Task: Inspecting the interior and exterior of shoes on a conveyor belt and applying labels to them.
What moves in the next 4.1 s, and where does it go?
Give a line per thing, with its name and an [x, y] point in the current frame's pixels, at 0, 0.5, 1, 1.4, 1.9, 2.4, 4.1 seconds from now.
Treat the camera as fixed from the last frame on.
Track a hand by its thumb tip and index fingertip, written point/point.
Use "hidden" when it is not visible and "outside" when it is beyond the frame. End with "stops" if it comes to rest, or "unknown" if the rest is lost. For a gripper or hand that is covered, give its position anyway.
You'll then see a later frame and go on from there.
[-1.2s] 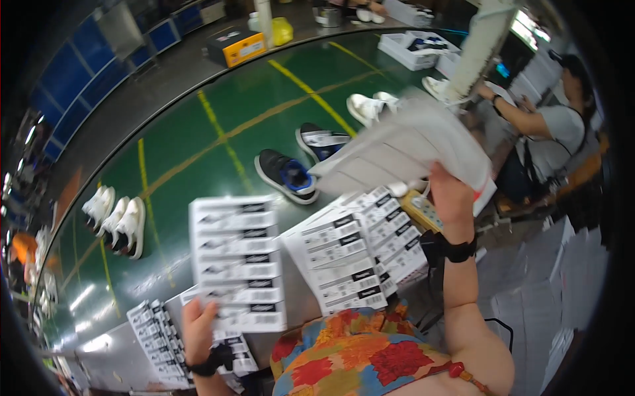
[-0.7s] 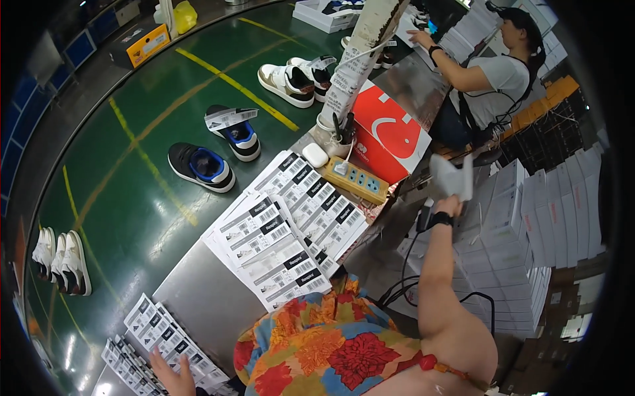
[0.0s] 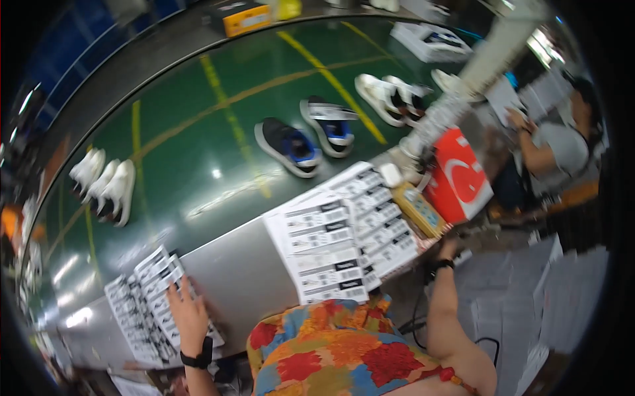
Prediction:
white sneaker with leopard heel (left shoe): [101, 186] [101, 186] [106, 190] [172, 233] [198, 261] [192, 261] [196, 240]
white sneaker with leopard heel (right shoe): [118, 193] [118, 193] [125, 189] [215, 234] [256, 258] [262, 266] [280, 225]
left hand: [198, 300]/[182, 278] [131, 236]/[108, 215] [137, 209]/[125, 214] [241, 294]/[225, 284] [240, 288]/[225, 272] [209, 242]/[208, 240] [215, 277]/[220, 258]
right hand: [444, 232]/[447, 229] [486, 182]/[494, 178] [320, 260]/[316, 232] [277, 303]/[272, 247] [278, 274]/[264, 265] [233, 221]/[238, 224] [288, 254]/[278, 211]

